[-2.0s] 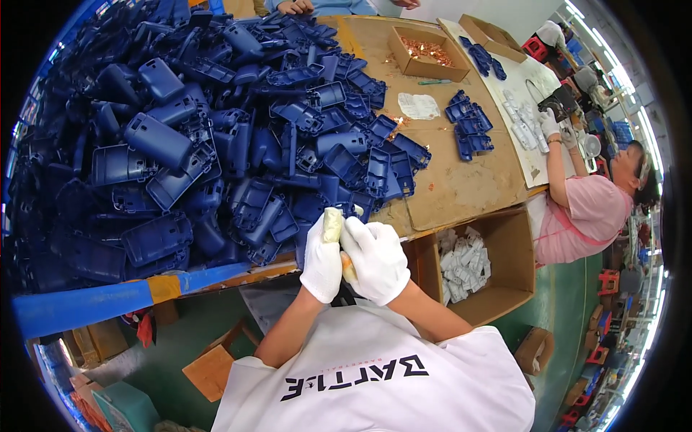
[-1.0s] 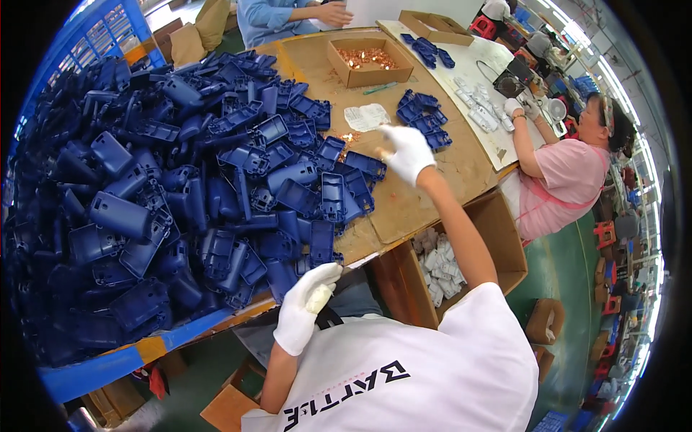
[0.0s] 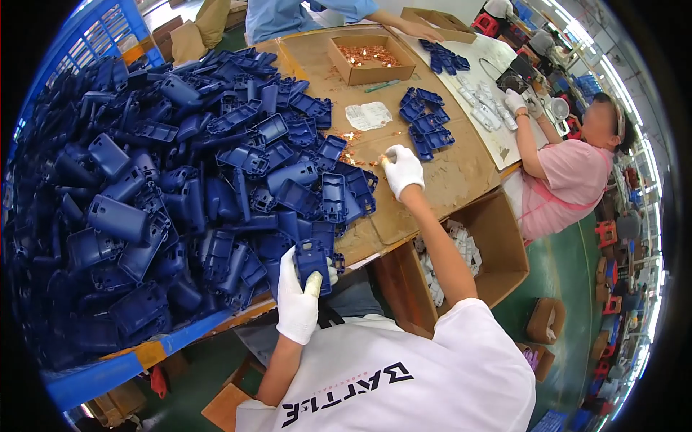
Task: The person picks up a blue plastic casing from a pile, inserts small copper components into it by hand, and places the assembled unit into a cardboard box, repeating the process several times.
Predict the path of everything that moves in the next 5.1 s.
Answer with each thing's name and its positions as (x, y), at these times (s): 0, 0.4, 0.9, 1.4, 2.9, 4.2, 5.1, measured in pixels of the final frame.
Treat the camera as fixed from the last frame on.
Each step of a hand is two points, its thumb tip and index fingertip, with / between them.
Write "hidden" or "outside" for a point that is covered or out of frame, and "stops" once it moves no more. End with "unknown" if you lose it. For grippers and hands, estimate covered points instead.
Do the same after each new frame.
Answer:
left hand: (321, 271)/(310, 247) (324, 277)/(310, 260) (318, 271)/(301, 262) (309, 275)/(289, 260) (304, 267)/(299, 261) (311, 282)/(299, 254) (307, 272)/(296, 251)
right hand: (384, 158)/(390, 155) (382, 157)/(381, 153) (321, 254)/(312, 248) (305, 265)/(300, 256) (323, 297)/(322, 263) (319, 298)/(311, 266) (318, 288)/(305, 263)

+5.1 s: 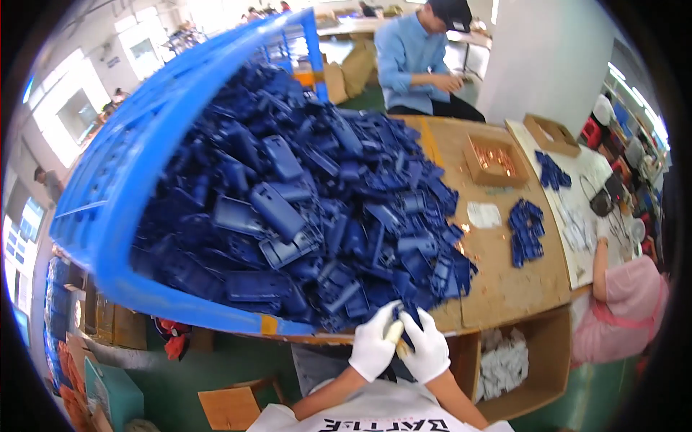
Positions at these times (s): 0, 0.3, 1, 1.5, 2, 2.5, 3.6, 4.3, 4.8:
blue plastic casing: (462, 274) (462, 274) (462, 274) (466, 268) (458, 316) (434, 337) (415, 334) (413, 330) (398, 320)
left hand: (399, 322)/(397, 302) (406, 321)/(403, 301) (395, 335)/(403, 322) (420, 341)/(439, 330) (425, 340)/(428, 310) (415, 333)/(420, 325) (419, 341)/(423, 318) (420, 335)/(417, 315) (403, 321)/(392, 307)
right hand: (399, 339)/(402, 314) (401, 337)/(407, 314) (479, 252)/(489, 230) (471, 261)/(474, 256) (455, 311)/(456, 302) (443, 340)/(443, 316) (484, 276)/(485, 270) (496, 268)/(495, 266) (412, 319)/(410, 315)

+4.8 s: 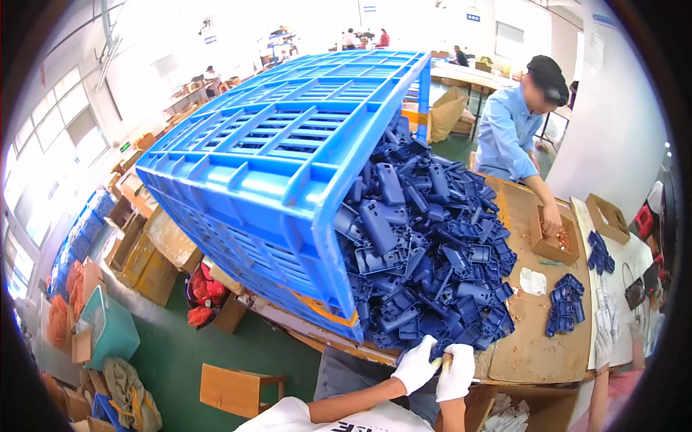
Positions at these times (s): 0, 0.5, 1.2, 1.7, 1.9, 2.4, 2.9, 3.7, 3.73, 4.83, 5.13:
blue plastic casing: (439, 353) (441, 358) (446, 356) (426, 370) (425, 362) (425, 344) hidden hidden hidden (441, 366) (442, 363)
left hand: (439, 358)/(434, 344) (438, 360)/(436, 349) (439, 369)/(441, 348) (425, 366)/(431, 359) (423, 360)/(427, 354) (418, 348)/(426, 338) (418, 342)/(418, 339) (423, 336)/(425, 331) (422, 336)/(425, 331) (438, 354)/(444, 353) (437, 350)/(444, 349)
right hand: (448, 357)/(448, 353) (441, 360)/(448, 353) (445, 359)/(447, 351) (427, 369)/(430, 364) (423, 370)/(429, 357) (418, 369)/(428, 353) (411, 361)/(418, 342) (417, 360)/(425, 338) (416, 361)/(424, 339) (420, 376)/(437, 365) (421, 373)/(437, 363)

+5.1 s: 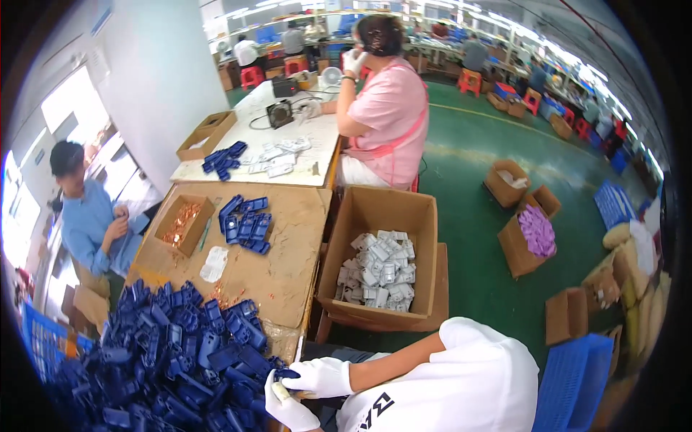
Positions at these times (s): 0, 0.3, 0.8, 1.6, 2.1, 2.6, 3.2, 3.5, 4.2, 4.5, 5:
blue plastic casing: (285, 376) (270, 369) (251, 369) (249, 284) hidden hidden hidden hidden hidden hidden hidden
left hand: (272, 382)/(274, 371) (261, 376)/(259, 364) (235, 372)/(236, 359) (275, 373)/(251, 364) (288, 377)/(270, 366) (292, 383)/(276, 374) (296, 386)/(284, 378) (290, 383)/(283, 380) (286, 379)/(282, 375) (285, 385)/(280, 382) (283, 392)/(279, 385)
right hand: (298, 395)/(286, 382) (281, 389)/(271, 378) (267, 387)/(257, 376) (261, 291)/(255, 282) (237, 270)/(226, 268) (239, 282)/(234, 281) (239, 286)/(227, 281) (238, 297)/(226, 297) (243, 275)/(241, 276) (242, 272)/(233, 271) (261, 288)/(260, 287)

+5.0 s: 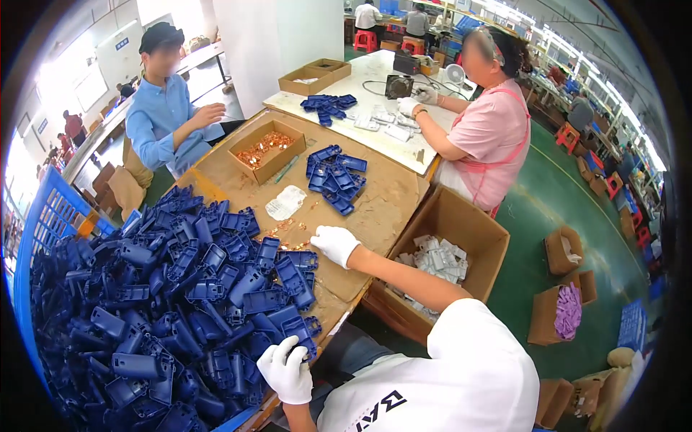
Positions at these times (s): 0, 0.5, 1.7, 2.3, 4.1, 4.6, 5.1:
blue plastic casing: (299, 337) (306, 370) (297, 323) (292, 322) hidden (279, 189) (289, 185)
left hand: (301, 359)/(302, 352) (326, 368)/(308, 365) (302, 333)/(264, 321) (295, 332)/(276, 321) (334, 304)/(311, 291) (288, 358)/(266, 341) (288, 357)/(266, 338)
right hand: (319, 245)/(318, 244) (319, 245)/(317, 241) (304, 316)/(298, 314) (292, 322)/(288, 308) (332, 286)/(336, 262) (274, 222)/(265, 196) (285, 255)/(277, 235)

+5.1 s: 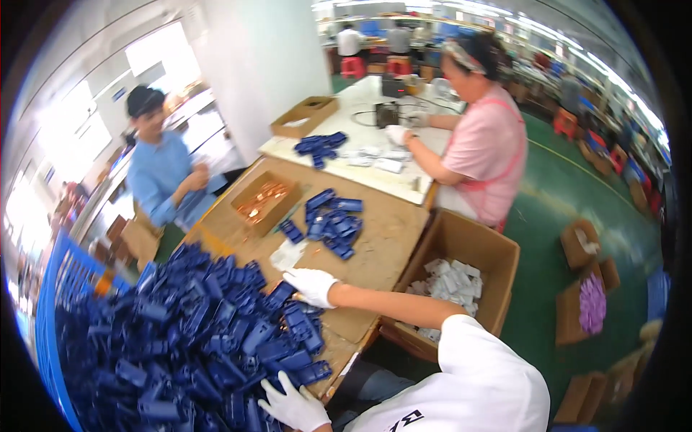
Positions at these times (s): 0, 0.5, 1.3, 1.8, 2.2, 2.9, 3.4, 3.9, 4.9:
left hand: (303, 393)/(281, 377) (300, 386)/(278, 372) (278, 380)/(272, 370) (282, 370)/(269, 357) (280, 367)/(269, 361) (270, 355)/(268, 351) (276, 357)/(269, 347) (294, 377)/(268, 374) (256, 359)/(246, 348)
right hand: (295, 297)/(286, 277) (315, 281)/(312, 274) (315, 283)/(319, 277) (314, 284)/(319, 281) (313, 284)/(316, 278) (307, 289)/(310, 286) (308, 284)/(310, 282) (298, 277)/(303, 275) (303, 281)/(308, 280)

